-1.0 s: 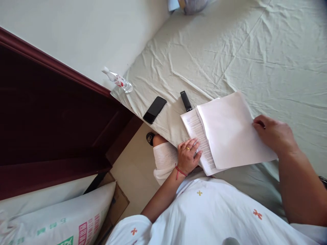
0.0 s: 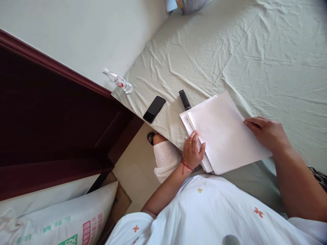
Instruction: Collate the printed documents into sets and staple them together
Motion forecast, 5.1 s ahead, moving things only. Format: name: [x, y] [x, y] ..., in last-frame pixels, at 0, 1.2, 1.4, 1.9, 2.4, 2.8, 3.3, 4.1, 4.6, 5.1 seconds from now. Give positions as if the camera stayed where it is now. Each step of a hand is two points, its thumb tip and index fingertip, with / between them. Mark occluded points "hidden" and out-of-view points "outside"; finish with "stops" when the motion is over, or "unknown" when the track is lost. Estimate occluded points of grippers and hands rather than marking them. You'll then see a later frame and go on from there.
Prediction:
blank-faced white paper set: [227, 133] [225, 132] [225, 131] [230, 125] [240, 129] [242, 130] stops
left hand: [205, 144]/[200, 132] [206, 144]/[200, 132] [206, 143]/[199, 132] [206, 144]/[204, 134] [215, 151]/[213, 136] [213, 148]/[213, 137] [214, 148]/[213, 137] [214, 148]/[213, 137] [202, 142]/[201, 132] [202, 131]/[195, 127]
right hand: [246, 123]/[243, 124] [243, 121]/[244, 123] [244, 120]/[246, 123] [252, 120]/[249, 119] [262, 123]/[258, 122] [253, 127]/[243, 121] [246, 144]/[232, 135] [224, 126]/[221, 125] [226, 127]/[220, 129] [225, 128]/[220, 130]

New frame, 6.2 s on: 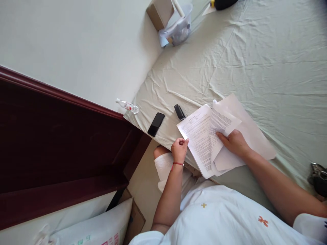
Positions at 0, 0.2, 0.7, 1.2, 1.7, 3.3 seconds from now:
stack of printed pages: [199, 138] [198, 137] [199, 136] [203, 133] [199, 136] [198, 132]
left hand: [188, 138]/[186, 142] [187, 139]/[187, 143] [188, 142]/[189, 144] [213, 152]/[211, 143] [190, 143]/[188, 146] [208, 150]/[208, 141]

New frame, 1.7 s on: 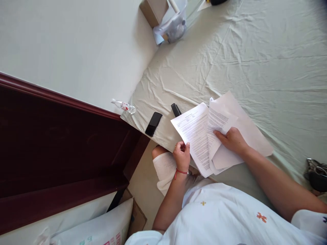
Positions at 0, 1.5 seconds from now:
left hand: [188, 142]/[186, 145] [206, 149]/[206, 140]
right hand: [216, 131]/[213, 127] [217, 129]/[216, 136]

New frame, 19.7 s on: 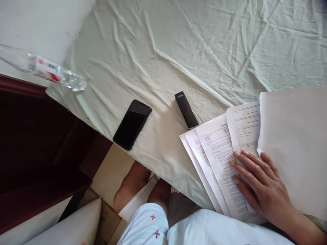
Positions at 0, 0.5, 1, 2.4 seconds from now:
right hand: [238, 176]/[231, 165] [239, 178]/[233, 169] [241, 180]/[234, 172] [238, 185]/[230, 176]

